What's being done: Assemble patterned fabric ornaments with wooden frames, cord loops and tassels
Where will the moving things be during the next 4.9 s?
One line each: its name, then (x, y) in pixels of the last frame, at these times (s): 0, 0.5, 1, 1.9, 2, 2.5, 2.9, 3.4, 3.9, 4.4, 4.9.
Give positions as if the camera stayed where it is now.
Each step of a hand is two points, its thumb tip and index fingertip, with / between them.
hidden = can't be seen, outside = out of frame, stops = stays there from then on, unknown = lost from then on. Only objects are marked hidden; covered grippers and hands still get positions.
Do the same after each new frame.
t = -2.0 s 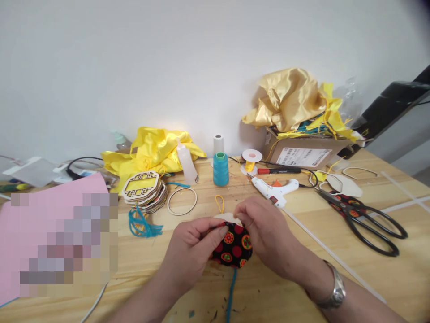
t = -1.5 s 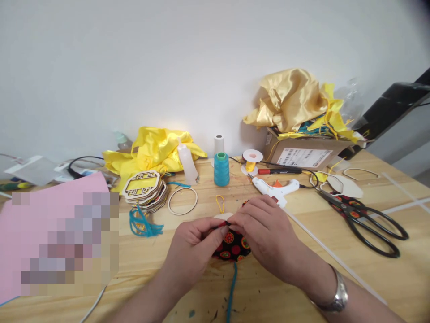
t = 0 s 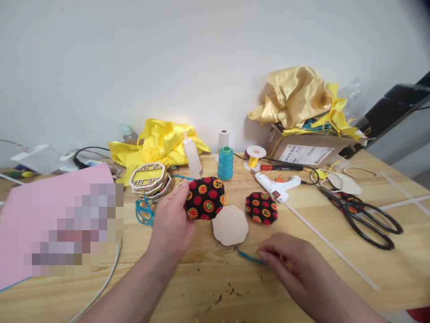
black patterned fabric piece: (204, 198) (218, 217) (230, 216) (233, 216) (234, 215) (233, 213) (226, 211) (228, 217) (231, 226) (235, 239) (204, 189)
translucent glue bottle: (193, 157) (193, 157) (193, 157) (193, 157) (193, 157) (193, 157) (193, 157) (193, 157) (193, 157) (190, 156) (263, 190)
left hand: (191, 180)/(199, 178) (213, 199)/(214, 202) (212, 193)/(220, 203) (223, 209)/(224, 213) (224, 212)/(226, 214) (224, 210)/(226, 212) (222, 208)/(221, 211) (226, 209)/(224, 218) (228, 216)/(226, 225) (232, 229)/(229, 234) (197, 192)/(195, 194)
right hand: (264, 250)/(263, 263) (244, 215)/(237, 203) (237, 210)/(236, 216) (239, 207)/(242, 215) (239, 206)/(243, 215) (243, 200)/(243, 212) (246, 198)/(245, 210) (246, 147)/(241, 147) unknown

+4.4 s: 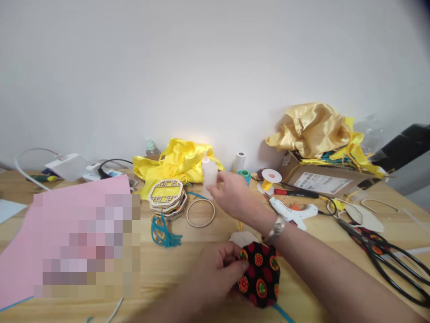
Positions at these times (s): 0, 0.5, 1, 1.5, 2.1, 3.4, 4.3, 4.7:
black patterned fabric piece: (258, 274) (226, 213) (223, 213) (228, 260) (259, 285) stops
translucent glue bottle: (211, 177) (291, 224) (311, 238) (328, 211) (275, 218) (268, 217) stops
left hand: (255, 262)/(250, 267) (220, 217)/(217, 217) (216, 214)/(214, 215) (227, 236)/(229, 236) (249, 299)/(259, 304) (251, 296)/(260, 290) stops
right hand: (214, 183)/(215, 185) (296, 222)/(295, 194) (300, 215)/(275, 194) (342, 221)/(315, 192) (257, 225)/(266, 226) (248, 225)/(261, 229) stops

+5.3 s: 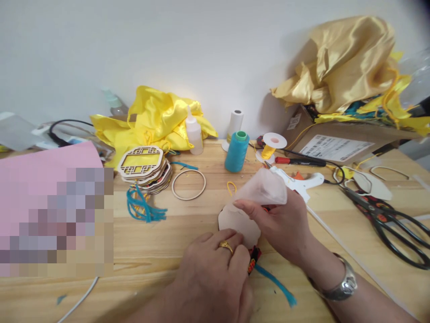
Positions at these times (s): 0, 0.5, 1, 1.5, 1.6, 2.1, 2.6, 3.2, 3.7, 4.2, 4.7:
black patterned fabric piece: (253, 259) (253, 259) (253, 259) (253, 260) (253, 260) (271, 296) (259, 283) (259, 282) (259, 282) (264, 291) (269, 303)
translucent glue bottle: (260, 190) (268, 187) (278, 186) (279, 195) (278, 199) (276, 198) (258, 203) (256, 201) (255, 210) (259, 221) (271, 226)
left hand: (241, 270)/(251, 266) (243, 269)/(253, 263) (239, 270)/(251, 262) (241, 269)/(253, 266) (241, 268)/(254, 265) (247, 287)/(249, 301) (241, 285)/(245, 284) (240, 284)/(245, 284) (241, 286)/(247, 282) (245, 293)/(250, 294) (251, 304)/(252, 316)
right hand: (238, 197)/(257, 208) (244, 195)/(261, 204) (258, 194)/(273, 202) (263, 209)/(274, 213) (262, 213)/(274, 217) (249, 212)/(265, 214) (234, 216)/(254, 216) (233, 210)/(250, 212) (231, 224)/(246, 225) (236, 247)/(249, 240) (249, 255)/(262, 247)

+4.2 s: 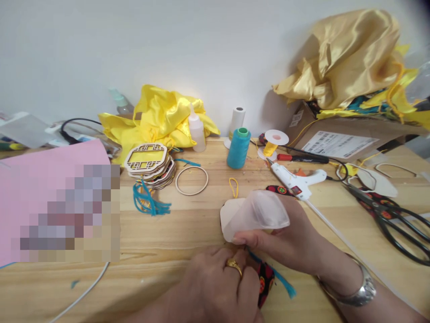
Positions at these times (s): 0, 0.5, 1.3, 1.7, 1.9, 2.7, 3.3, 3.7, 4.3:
black patterned fabric piece: (264, 280) (268, 291) (264, 287) (265, 290) stops
translucent glue bottle: (259, 214) (273, 218) (289, 213) (288, 200) (276, 196) (263, 203) (279, 190) (279, 197) (278, 195)
left hand: (245, 282)/(251, 283) (251, 292)/(252, 303) (246, 287)/(252, 292) (248, 287)/(250, 293) (249, 287)/(250, 293) (253, 286)/(251, 296) (253, 286)/(250, 296) (254, 288)/(251, 294) (254, 293)/(251, 295)
right hand: (236, 237)/(249, 232) (249, 244)/(262, 237) (265, 245)/(264, 230) (262, 222)/(273, 215) (249, 215)/(263, 209) (238, 224)/(250, 219) (254, 206)/(266, 206) (254, 211)/(262, 212) (253, 212)/(263, 211)

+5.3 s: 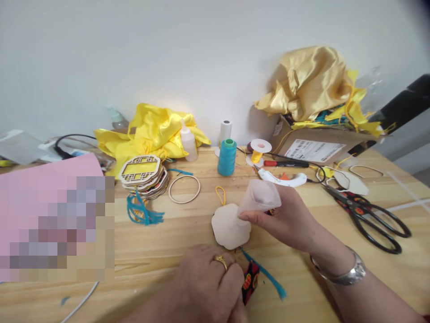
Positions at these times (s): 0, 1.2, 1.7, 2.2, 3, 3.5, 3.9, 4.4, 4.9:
black patterned fabric piece: (250, 280) (248, 275) (247, 277) (235, 249) (234, 214) (230, 215) (233, 215) (232, 212) (232, 222)
translucent glue bottle: (258, 199) (221, 151) (192, 146) (199, 152) stops
left hand: (230, 282)/(239, 292) (232, 264)/(233, 285) (237, 267)/(234, 287) (223, 250)/(224, 271) (224, 209)/(222, 217) (219, 211)/(221, 218) (220, 212)/(221, 219) (221, 211)/(220, 218) (223, 212)/(224, 213)
right hand: (242, 214)/(254, 214) (210, 159)/(212, 148) (193, 150)/(197, 152) (222, 170)/(223, 190) (240, 197)/(241, 203) (240, 200)/(240, 208) (244, 202)/(245, 206) (246, 198)/(245, 204) (245, 197)/(244, 207)

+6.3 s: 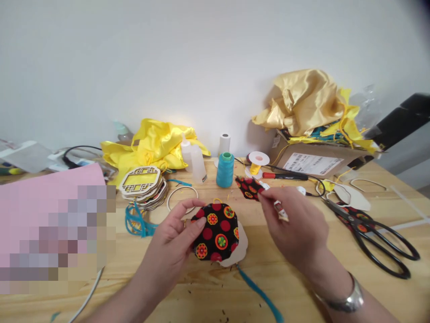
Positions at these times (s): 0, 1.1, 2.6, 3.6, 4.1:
black patterned fabric piece: (216, 231) (201, 222) (203, 247) stops
black patterned fabric piece: (250, 188) (238, 202) (217, 219) (222, 217) (224, 219)
left hand: (209, 219)/(207, 209) (197, 206)/(201, 200) (209, 219)/(210, 225) (209, 222)/(211, 221) (211, 220)/(213, 220)
right hand: (265, 200)/(259, 198) (248, 197)/(251, 203) (247, 228)/(228, 220) (236, 217)/(236, 219) (237, 210)/(241, 221)

